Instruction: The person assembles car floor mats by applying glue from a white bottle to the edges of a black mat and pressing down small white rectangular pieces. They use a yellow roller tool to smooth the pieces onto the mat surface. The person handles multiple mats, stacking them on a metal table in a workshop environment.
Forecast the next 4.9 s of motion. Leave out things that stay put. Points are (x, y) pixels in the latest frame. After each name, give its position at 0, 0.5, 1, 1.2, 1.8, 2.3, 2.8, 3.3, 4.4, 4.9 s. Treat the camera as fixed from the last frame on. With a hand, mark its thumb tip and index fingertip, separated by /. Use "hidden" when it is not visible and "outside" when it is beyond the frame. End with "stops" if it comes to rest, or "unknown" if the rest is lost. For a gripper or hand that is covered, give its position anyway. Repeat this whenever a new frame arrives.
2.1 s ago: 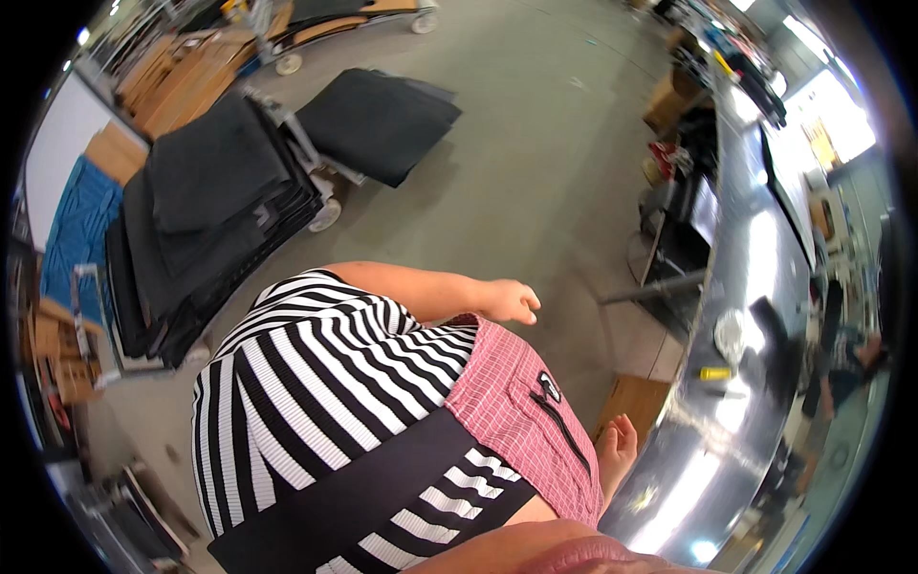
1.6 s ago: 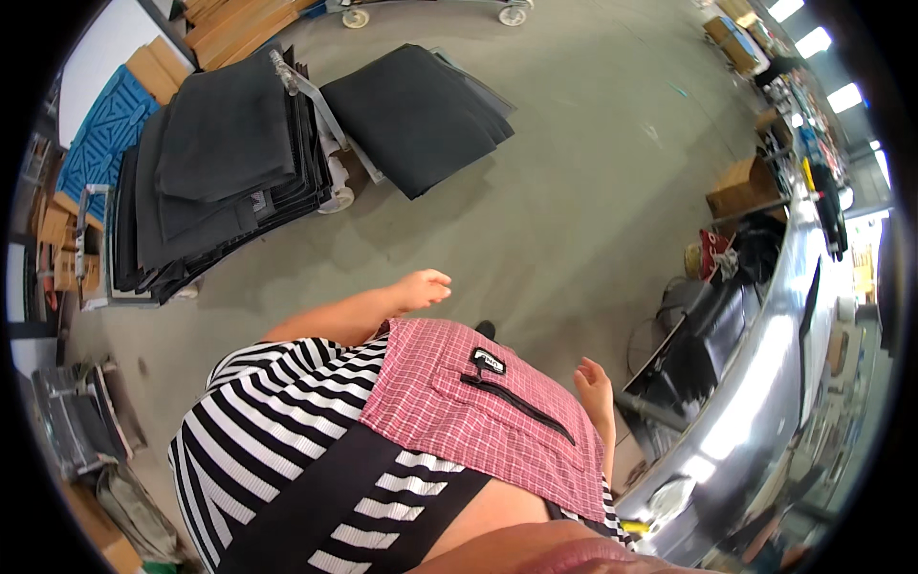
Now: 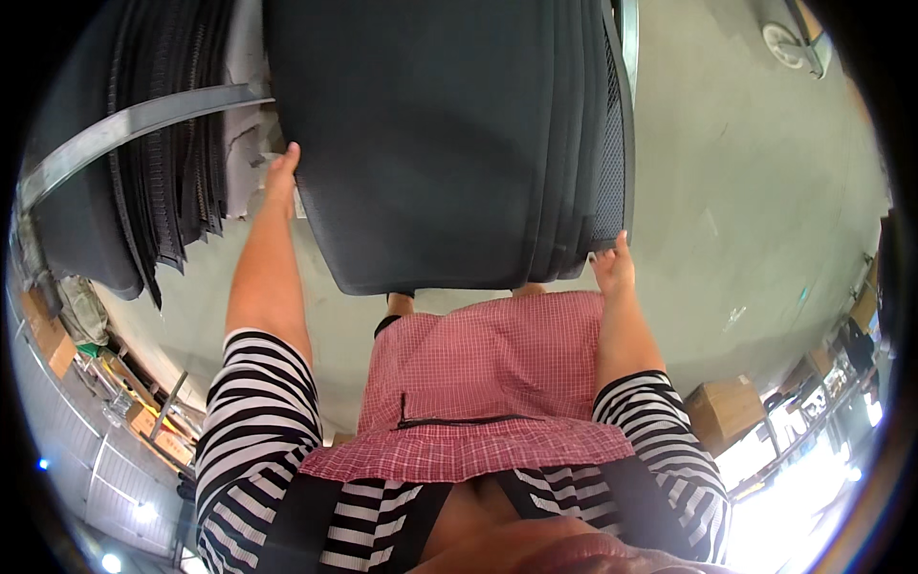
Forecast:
stack of black car floor mats: (442, 126) (450, 148) (460, 130) (488, 201) outside outside outside outside outside outside
small white glue bottle: hidden hidden hidden hidden hidden hidden hidden hidden outside (389, 572)
left hand: (299, 144)/(300, 153) (258, 138)/(288, 145) (299, 121)/(302, 114) (251, 140)/(258, 104) unknown
right hand: (623, 231)/(606, 234) (614, 241)/(602, 240) (612, 237)/(620, 232) (681, 285)/(684, 274) outside outside outside (222, 570)/(218, 570) outside (332, 573)/outside

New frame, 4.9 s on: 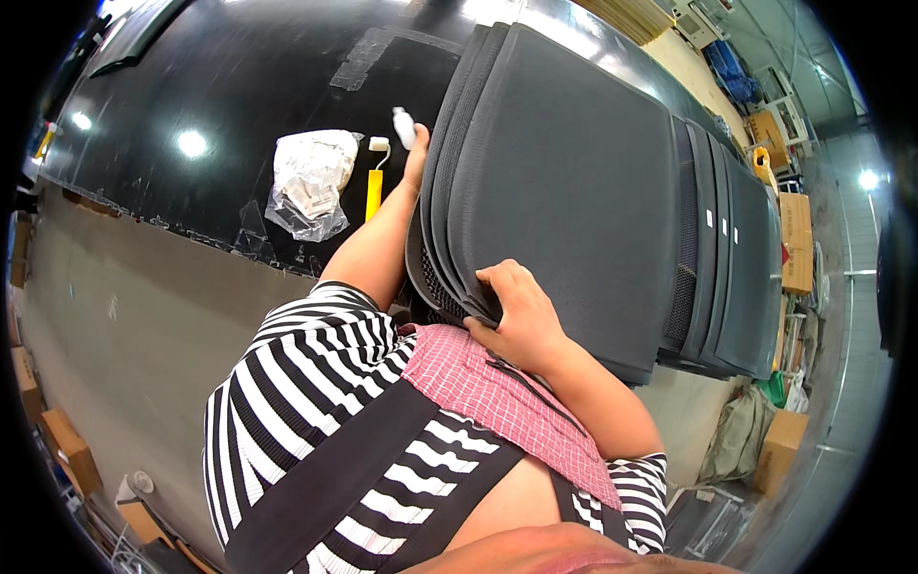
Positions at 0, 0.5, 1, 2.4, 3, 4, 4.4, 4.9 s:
stack of black car floor mats: (556, 201) (542, 203) (545, 207) (555, 213) (574, 216) (570, 222) (546, 211) (546, 211)
left hand: (430, 120)/(471, 126) (447, 138)/(444, 147) (444, 184)/(406, 155) (489, 196)/(456, 166) (538, 196)/(508, 169) (538, 269)/(533, 218) (533, 291)/(532, 255) (358, 280)/(358, 276)
right hand: (475, 321)/(483, 278) (626, 288)/(646, 273) (639, 289)/(658, 293) (657, 278)/(663, 281) (696, 276)/(703, 281) unknown

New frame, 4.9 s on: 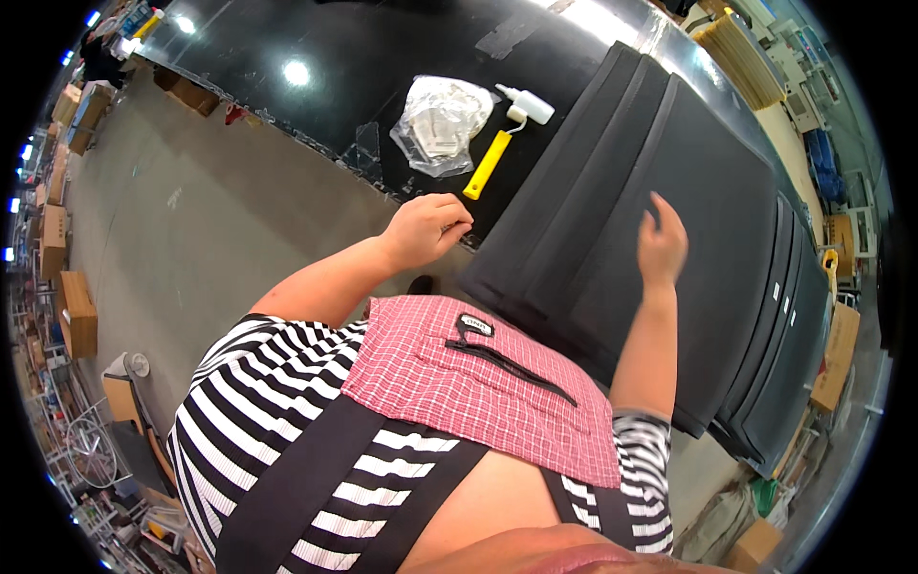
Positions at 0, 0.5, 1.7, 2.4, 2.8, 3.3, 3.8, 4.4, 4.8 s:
small white glue bottle: (531, 105) (534, 99) (704, 212) (691, 179) (694, 176) (690, 175) (688, 179) (691, 187) (695, 186)
left hand: (466, 225)/(467, 221) (420, 187)/(424, 183) (447, 147)/(449, 140) (430, 147)/(433, 140) stops
right hand: (649, 217)/(655, 199) (546, 113)/(547, 96) (704, 202)/(696, 204) (681, 169)/(678, 174) (686, 165)/(683, 167) (682, 166)/(678, 168) (679, 171)/(675, 173) (684, 178)/(678, 180) (688, 177)/(683, 178)

